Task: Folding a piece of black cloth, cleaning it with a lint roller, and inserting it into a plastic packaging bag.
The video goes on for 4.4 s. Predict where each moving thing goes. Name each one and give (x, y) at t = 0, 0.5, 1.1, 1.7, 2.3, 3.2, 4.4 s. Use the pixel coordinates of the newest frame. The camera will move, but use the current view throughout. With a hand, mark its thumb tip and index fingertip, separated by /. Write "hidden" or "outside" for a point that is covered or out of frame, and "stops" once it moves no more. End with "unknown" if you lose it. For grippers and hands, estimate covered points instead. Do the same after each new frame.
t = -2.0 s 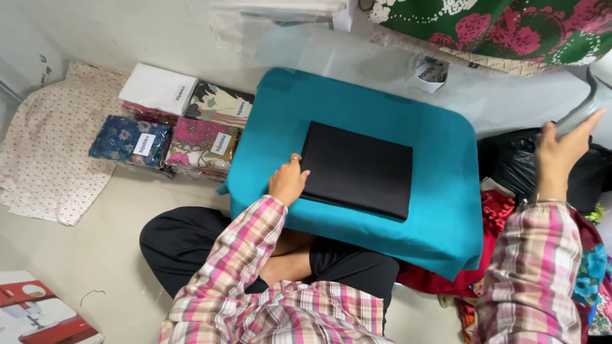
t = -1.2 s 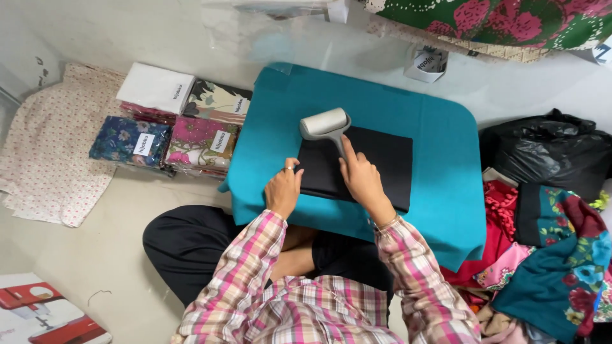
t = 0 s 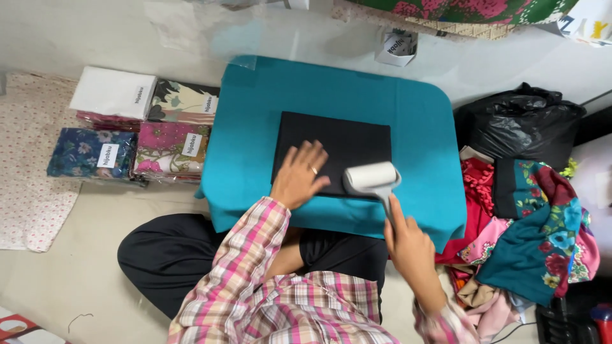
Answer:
folded black cloth: (334, 155) (334, 155) (365, 146) (321, 150) stops
gray and white lint roller: (376, 184) (382, 179) (534, 173) (330, 133) (318, 145) (343, 113) (563, 61)
left hand: (330, 181)/(326, 152) (313, 179)/(326, 171) (348, 102)/(347, 104) (270, 135)/(259, 128) (293, 139)/(281, 118) (314, 159)/(301, 130) (319, 158)/(306, 128)
right hand: (387, 223)/(389, 197) (390, 218)/(393, 191) (515, 220)/(541, 199) (348, 165)/(351, 141) (339, 180)/(336, 154) (353, 145)/(357, 123) (534, 127)/(525, 119)

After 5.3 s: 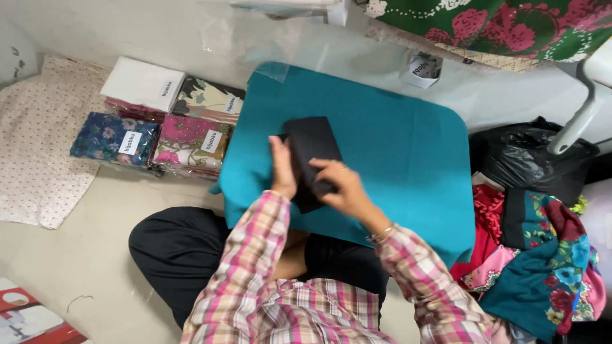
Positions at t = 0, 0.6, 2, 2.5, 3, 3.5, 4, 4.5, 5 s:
folded black cloth: (314, 160) (327, 152) (371, 170) (339, 178) stops
clear plastic bag: (249, 43) (249, 43) (249, 43) (249, 43) (249, 43) (249, 43) (269, 53) (327, 176) (330, 176)
left hand: (286, 130)/(300, 121) (341, 168)/(345, 143) (333, 165)/(340, 144) (320, 148)/(307, 138) (313, 153)/(310, 137) (236, 22)/(181, 27) (250, 56)/(238, 55) (284, 177)/(282, 159) (272, 159)/(277, 155)
right hand: (317, 192)/(318, 181) (364, 166)/(362, 159) (404, 177)/(421, 152) (378, 169)/(383, 158) (342, 193)/(334, 172) (327, 208)/(329, 176) (328, 208)/(330, 176) (370, 173)/(358, 155) (382, 178)/(377, 157)

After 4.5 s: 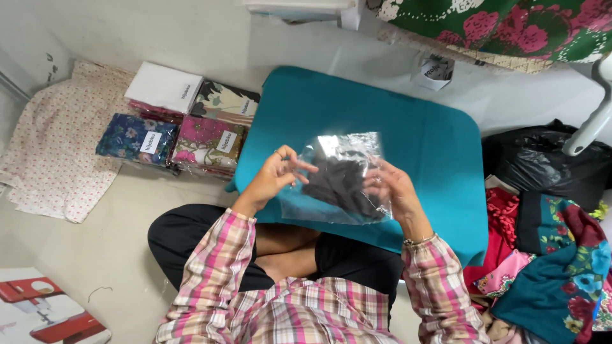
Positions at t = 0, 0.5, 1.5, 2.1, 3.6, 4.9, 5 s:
folded black cloth: (344, 182) (344, 182) (353, 177) (350, 173) (368, 215) (350, 176) (355, 178)
clear plastic bag: (337, 178) (340, 177) (290, 134) (282, 145) (305, 144) (321, 135) (324, 138)
left hand: (295, 177)/(294, 160) (284, 160)/(289, 157) (317, 174)/(322, 161) (296, 166)/(297, 164) (331, 175)/(328, 172) (323, 151)/(325, 160) (333, 154)/(324, 154)
right hand: (380, 175)/(368, 157) (391, 180)/(386, 160) (345, 202)/(355, 173) (344, 206)/(337, 186) (375, 222)/(380, 213) (346, 186)/(355, 181) (340, 191)/(348, 180)

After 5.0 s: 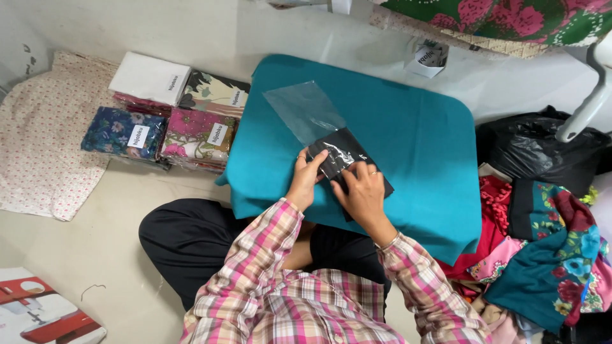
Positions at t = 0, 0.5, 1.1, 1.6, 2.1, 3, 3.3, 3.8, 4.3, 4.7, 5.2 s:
folded black cloth: (349, 170) (348, 173) (362, 167) (341, 162) (331, 152) (322, 154) (260, 190) (304, 175) stops
clear plastic bag: (318, 130) (314, 123) (331, 124) (339, 163) (333, 163) (326, 165) (263, 189) (317, 178) (314, 176) (314, 176) (318, 184)
white hijabku paper label: hidden hidden hidden hidden hidden hidden hidden hidden hidden (397, 192) (319, 171)
left hand: (326, 146)/(318, 146) (332, 149)/(325, 144) (345, 158)/(339, 154) (360, 202)/(347, 186) (333, 218)/(312, 191) (296, 186)/(307, 175) (263, 136)/(281, 140) (370, 237)/(385, 209) (358, 222)/(366, 215) (365, 214)/(369, 192) (371, 231)/(375, 236)
right hand: (334, 184)/(342, 172) (367, 176)/(374, 161) (377, 180)/(380, 173) (357, 177)/(356, 176) (350, 175)/(351, 174) (434, 59)/(436, 61) (423, 61)/(430, 56) (442, 59)/(446, 53) (443, 57)/(434, 56) (409, 191)/(403, 188) (335, 202)/(331, 186)

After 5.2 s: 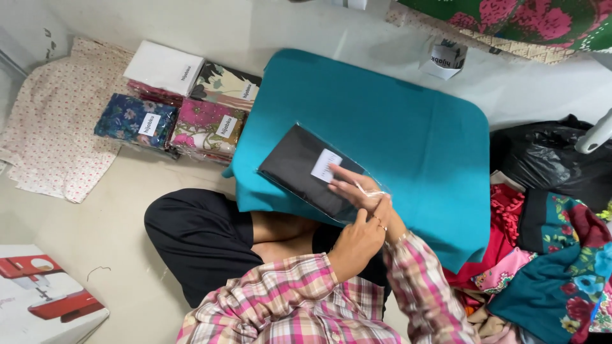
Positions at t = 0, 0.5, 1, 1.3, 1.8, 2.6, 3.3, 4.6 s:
folded black cloth: (311, 173) (311, 173) (311, 173) (311, 173) (311, 173) (311, 173) (310, 168) (366, 180)
clear plastic bag: (323, 178) (323, 176) (327, 177) (326, 177) (324, 175) (323, 175) (328, 180) (379, 159)
white hijabku paper label: (326, 165) (304, 162) (296, 159) (297, 157) (294, 153) (292, 143) (294, 143) (336, 195)
left hand: (374, 228)/(378, 233) (368, 231)/(390, 206) (348, 189)/(345, 178) (294, 166)/(296, 151) (294, 168)/(294, 151) (294, 167)/(297, 151) (342, 179)/(351, 163) (355, 139)/(354, 140)
right hand: (340, 198)/(336, 181) (317, 171)/(310, 155) (316, 168)/(311, 145) (314, 168)/(306, 155) (309, 170)/(301, 158) (307, 167)/(299, 148) (400, 196)/(390, 187) (426, 163)/(422, 161)

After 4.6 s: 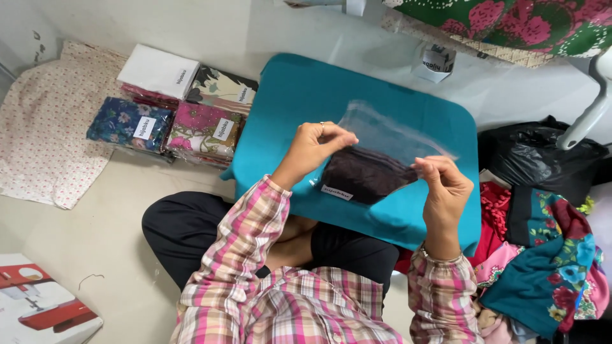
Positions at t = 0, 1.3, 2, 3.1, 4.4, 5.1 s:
folded black cloth: (365, 178) (362, 193) (325, 167) stops
clear plastic bag: (378, 158) (362, 191) (325, 167) stops
white hijabku paper label: (337, 193) (328, 203) (318, 188) stops
left hand: (355, 138)/(354, 139) (346, 183)/(345, 168) (316, 133)/(301, 121) (329, 149)/(330, 127) (329, 151)/(330, 129) (315, 142)/(296, 123)
right hand: (422, 161)/(418, 159) (392, 202)/(400, 186) (350, 134)/(356, 128) (330, 154)/(332, 136) (329, 155)/(332, 138) (329, 157)/(340, 136)

